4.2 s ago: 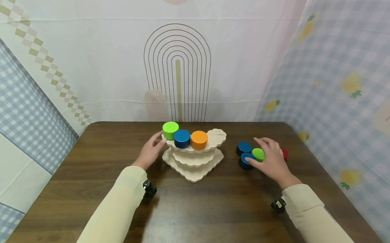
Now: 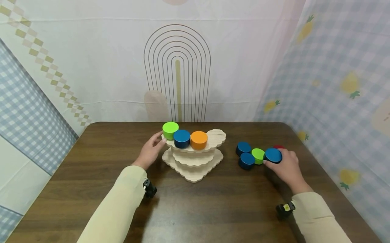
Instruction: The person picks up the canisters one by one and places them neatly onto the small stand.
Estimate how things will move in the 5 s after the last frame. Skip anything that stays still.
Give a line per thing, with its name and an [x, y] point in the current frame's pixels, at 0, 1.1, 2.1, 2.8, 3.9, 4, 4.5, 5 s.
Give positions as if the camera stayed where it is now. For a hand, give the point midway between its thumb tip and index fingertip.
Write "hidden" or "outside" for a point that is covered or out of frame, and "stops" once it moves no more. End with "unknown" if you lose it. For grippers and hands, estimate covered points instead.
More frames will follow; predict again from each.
blue round canister: [273, 156] [244, 143] [223, 134] [216, 134] stops
right hand: [272, 156] [244, 142] [222, 134] [215, 134] [218, 135] [221, 137] [233, 141] [246, 145]

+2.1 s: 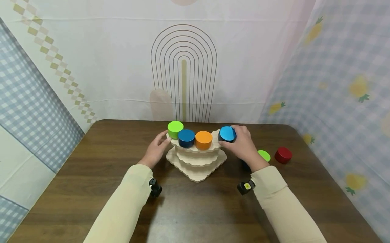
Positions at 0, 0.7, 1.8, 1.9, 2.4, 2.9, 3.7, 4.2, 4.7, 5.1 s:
blue round canister: [227, 134] [220, 134] stops
right hand: [227, 134] [219, 135] [223, 136] [225, 137] [238, 142] [251, 147] [262, 154] [263, 155] stops

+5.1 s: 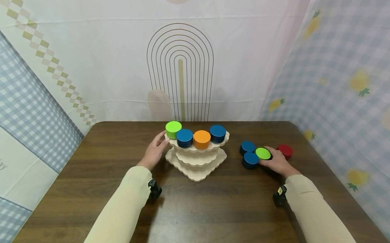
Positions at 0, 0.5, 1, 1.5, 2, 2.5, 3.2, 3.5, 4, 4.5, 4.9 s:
lime green round canister: [263, 155] [265, 156] [271, 153] [265, 151] [251, 152] [238, 156] [225, 157] [221, 158] [217, 158] stops
right hand: [263, 155] [264, 157] [270, 154] [265, 151] [251, 152] [239, 155] [225, 157] [221, 158] [218, 157] stops

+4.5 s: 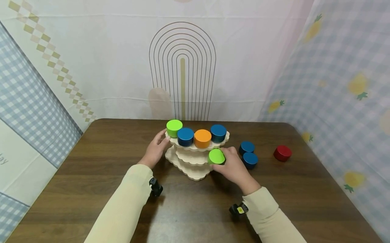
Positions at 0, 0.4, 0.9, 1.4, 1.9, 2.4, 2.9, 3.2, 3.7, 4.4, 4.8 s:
lime green round canister: [217, 157] [216, 158] [213, 156] [210, 155] stops
right hand: [217, 157] [217, 157] [214, 156] [211, 156] [209, 157] [210, 154] [218, 154] [226, 154] [240, 150] [248, 153] [249, 157]

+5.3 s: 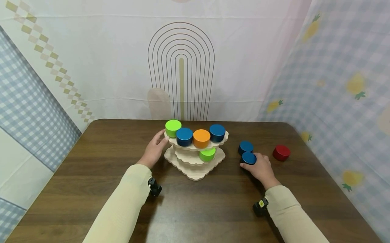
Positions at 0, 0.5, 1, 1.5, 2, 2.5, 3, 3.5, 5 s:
blue round canister: [249, 159] [248, 159] [244, 160] [236, 164] [225, 165] [214, 166] [204, 168] [193, 165] [185, 159]
right hand: [249, 159] [248, 159] [245, 159] [236, 163] [225, 164] [214, 166] [204, 167] [193, 166] [187, 161]

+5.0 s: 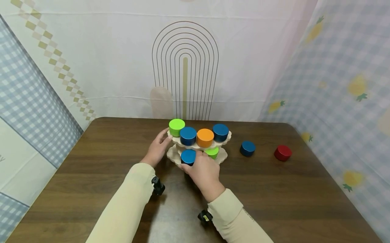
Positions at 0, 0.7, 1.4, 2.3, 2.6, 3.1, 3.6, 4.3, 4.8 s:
right hand: [190, 160] [192, 158] [194, 157] [197, 155] [207, 155] [228, 152] [242, 146] [263, 143] [274, 144]

